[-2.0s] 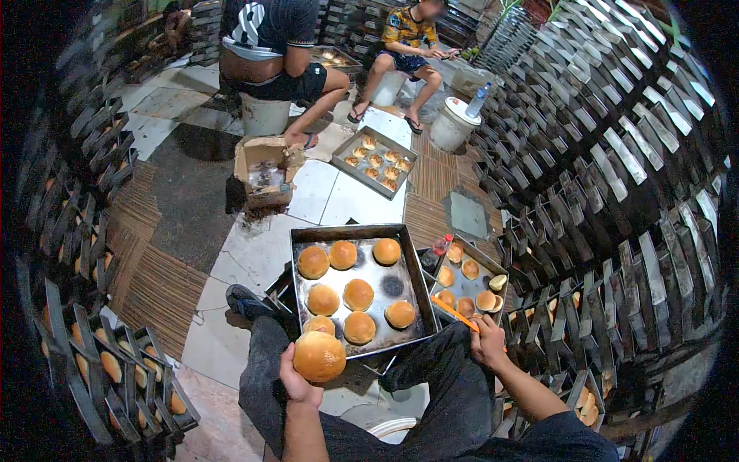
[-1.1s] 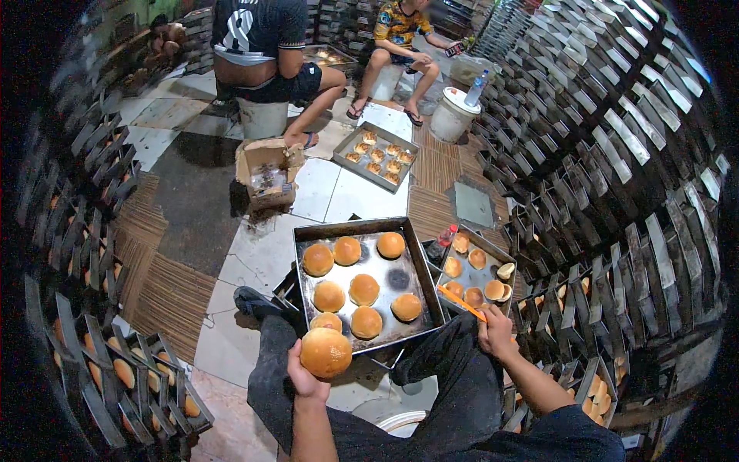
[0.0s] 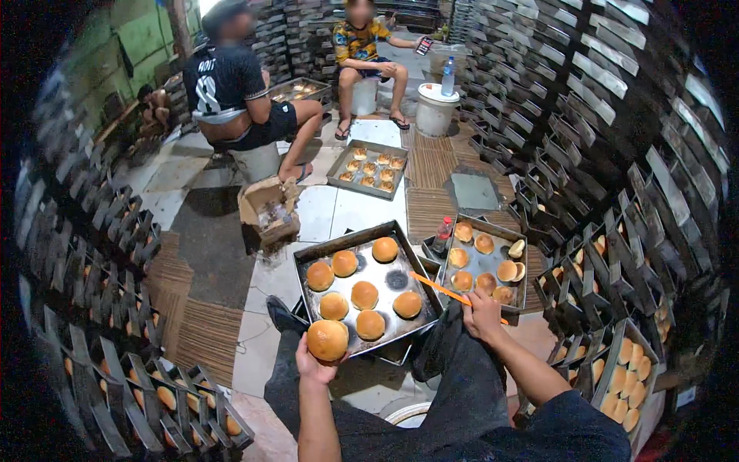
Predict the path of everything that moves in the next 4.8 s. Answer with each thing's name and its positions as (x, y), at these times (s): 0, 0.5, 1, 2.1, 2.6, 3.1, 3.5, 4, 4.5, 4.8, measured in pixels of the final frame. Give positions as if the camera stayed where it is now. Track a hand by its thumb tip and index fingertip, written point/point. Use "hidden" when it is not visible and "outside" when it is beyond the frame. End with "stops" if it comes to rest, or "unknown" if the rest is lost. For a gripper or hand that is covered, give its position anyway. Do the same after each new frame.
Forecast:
orange saw blade: (455, 296) (470, 298) stops
round sesame bun: (328, 340) (365, 350) (362, 358) (371, 363) (370, 369) (325, 374) (304, 377) (303, 381) (329, 372) (332, 371)
left hand: (306, 332)/(327, 323) (341, 342)/(361, 330) (341, 352)/(354, 339) (348, 356)/(366, 340) (345, 361)/(364, 345) (299, 367)/(319, 354) (281, 371)/(296, 360) (281, 374)/(295, 358) (309, 367)/(325, 354) (309, 366)/(324, 352)
right hand: (464, 298)/(465, 293) (478, 303)/(479, 296) stops

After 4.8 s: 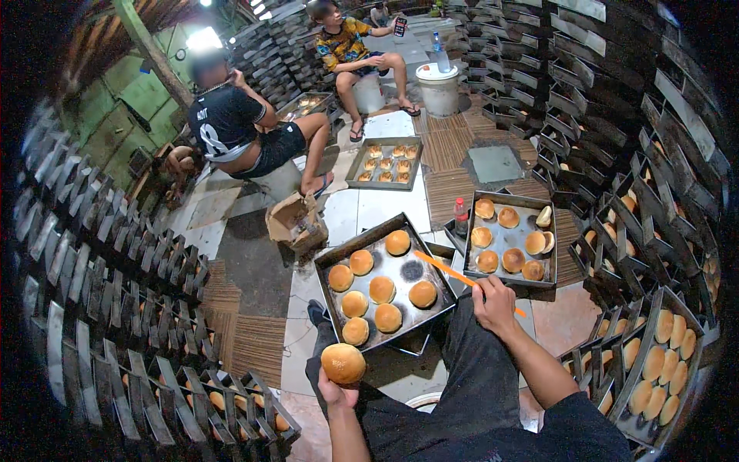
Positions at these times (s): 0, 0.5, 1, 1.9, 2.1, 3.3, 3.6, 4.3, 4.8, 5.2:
orange saw blade: (470, 283) (467, 285) (459, 290) (441, 293) (400, 264) (397, 265) (393, 268) (376, 272) (415, 337) (456, 334)
round sesame bun: (343, 364) (340, 366) (339, 371) (322, 365) (310, 336) (314, 315) (312, 323) (326, 351) (347, 364) (365, 367)
left hand: (322, 360)/(336, 347) (317, 362)/(333, 349) (313, 367)/(329, 353) (297, 361)/(312, 348) (290, 334)/(303, 322) (298, 315)/(310, 310) (294, 324)/(306, 316) (309, 352)/(318, 340) (318, 358)/(333, 346) (331, 360)/(351, 349)
right hand: (476, 285)/(478, 283) (474, 288)/(477, 285) (465, 293)/(467, 289) (446, 298)/(443, 290) (408, 268)/(405, 261) (402, 265)/(400, 262) (400, 268)/(398, 265) (386, 275)/(382, 270) (437, 337)/(430, 328) (489, 337)/(469, 327)

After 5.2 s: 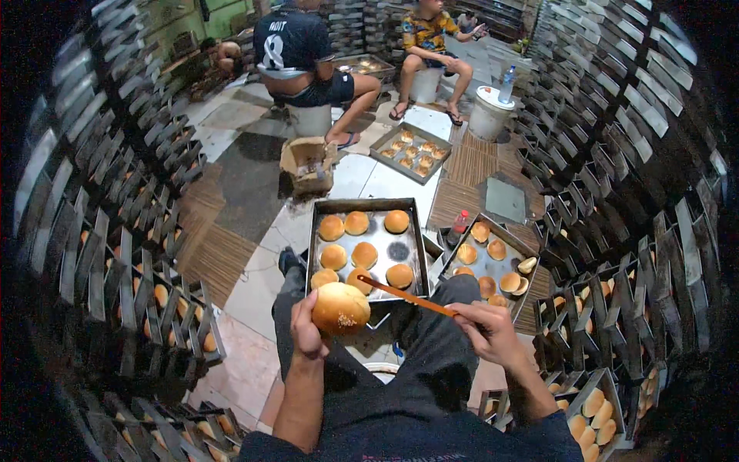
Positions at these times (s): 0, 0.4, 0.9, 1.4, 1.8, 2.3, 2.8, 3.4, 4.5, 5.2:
orange saw blade: (436, 308) (463, 300) (444, 317) (447, 321) (448, 301) (433, 305) (425, 319) (433, 348) (429, 323) (417, 310)
round sesame bun: (341, 308) (352, 305) (351, 324) (363, 347) (362, 331) (347, 323) (367, 343) (372, 380) (362, 322) (333, 298)
left hand: (312, 288)/(334, 286) (322, 285)/(345, 283) (331, 306)/(352, 302) (354, 323)/(367, 328) (343, 306)/(362, 309) (318, 298)/(340, 298) (316, 296)/(333, 292) (362, 351)/(380, 357) (334, 304)/(350, 299) (303, 288)/(322, 272)
right hand: (462, 324)/(451, 306) (497, 312)/(484, 297) (489, 320)/(472, 307) (500, 313)/(481, 306) (490, 293)/(474, 289) (471, 299)/(473, 294) (459, 312)/(442, 308) (452, 346)/(445, 339) (454, 329)/(437, 322) (455, 326)/(432, 304)

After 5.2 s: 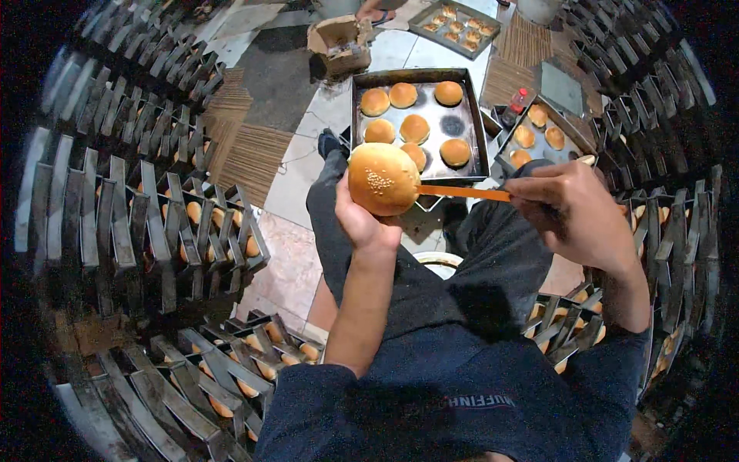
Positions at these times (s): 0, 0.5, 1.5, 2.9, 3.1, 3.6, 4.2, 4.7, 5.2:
orange saw blade: (497, 195) (474, 193) (456, 99) (494, 87) (479, 83) (444, 129) (461, 162) (512, 214) (516, 221)
round sesame bun: (383, 179) (331, 183) (430, 141) (442, 122) stops
round sesame bun: (449, 94) (449, 94) (449, 94) (410, 96) (379, 125) (378, 189) (420, 204) (420, 221) (426, 247)
left hand: (346, 169)/(370, 147) (308, 179)/(321, 160) (407, 121)/(430, 117) (382, 93)/(403, 89) (357, 127)/(375, 116) (367, 195)/(367, 165) (379, 190)/(420, 179) (378, 199)/(417, 198) (413, 220)/(436, 219)
right hand: (541, 222)/(516, 189) (513, 212)/(508, 201) (459, 122)/(454, 124) (489, 95)/(484, 94) (476, 95)/(472, 94) (454, 162)/(450, 156) (482, 205)/(469, 192) (550, 218)/(544, 211) (573, 218)/(558, 203)

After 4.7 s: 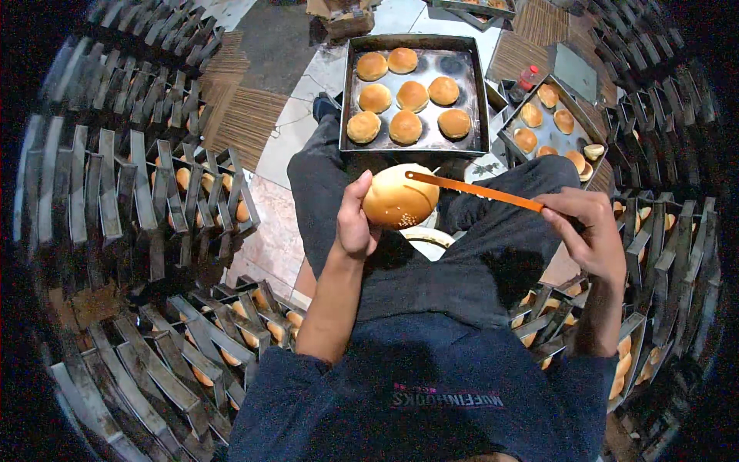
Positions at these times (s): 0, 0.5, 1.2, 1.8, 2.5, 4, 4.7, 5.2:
orange saw blade: (508, 199) (510, 209) (496, 201) (501, 218) (502, 218) (485, 217) (467, 203) (471, 202)
round sesame bun: (401, 196) (403, 226) (390, 228) (408, 267) (405, 266) (363, 229) (378, 209) (357, 201)
left hand: (359, 169)/(403, 169) (394, 195)/(422, 195) (385, 191)/(418, 202) (388, 252)/(451, 252) (404, 275)/(446, 249) (336, 223)/(401, 204) (354, 189)/(395, 173) (334, 185)/(366, 165)
right hand: (551, 210)/(545, 200) (578, 216)/(562, 195) (553, 207)/(532, 188) (547, 209)/(543, 202) (546, 206)/(552, 201) (523, 219)/(523, 217) (496, 208)/(489, 197) (512, 222)/(502, 205)

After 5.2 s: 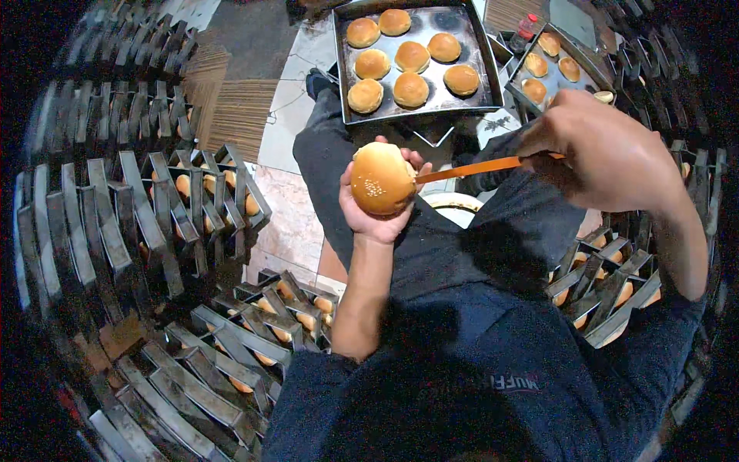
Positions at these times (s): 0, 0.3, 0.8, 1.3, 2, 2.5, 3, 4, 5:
orange saw blade: (508, 163) (502, 163) (501, 143) (447, 33) (491, 47) (455, 59) (366, 84) (459, 39) (600, 163)
round sesame bun: (445, 47) (445, 47) (445, 47) (445, 47) (445, 47) (445, 47) (445, 47) (681, 320) hidden
round sesame bun: (382, 178) (379, 170) (344, 149) (449, 59) (480, 29) outside outside hidden hidden
square metal baking tray of buns: (415, 57) (415, 57) (415, 57) (415, 57) (415, 57) (415, 57) (435, 63) (656, 245) (650, 369)
left hand: (347, 162)/(380, 135) (349, 156)/(378, 129) (322, 144)/(350, 115) (398, 50)/(432, 53) (445, 35)/(452, 38) (454, 56)/(452, 60) (365, 80)/(367, 85) (454, 20)/(463, 16) (600, 175)/(596, 176)
right hand: (555, 182)/(542, 164) (536, 170)/(521, 150) (545, 163)/(542, 155) (467, 58)/(461, 61) (488, 50)/(484, 56) (462, 68)/(456, 68) (499, 89)/(502, 96) (604, 386)/(601, 385) (641, 391)/(654, 380)

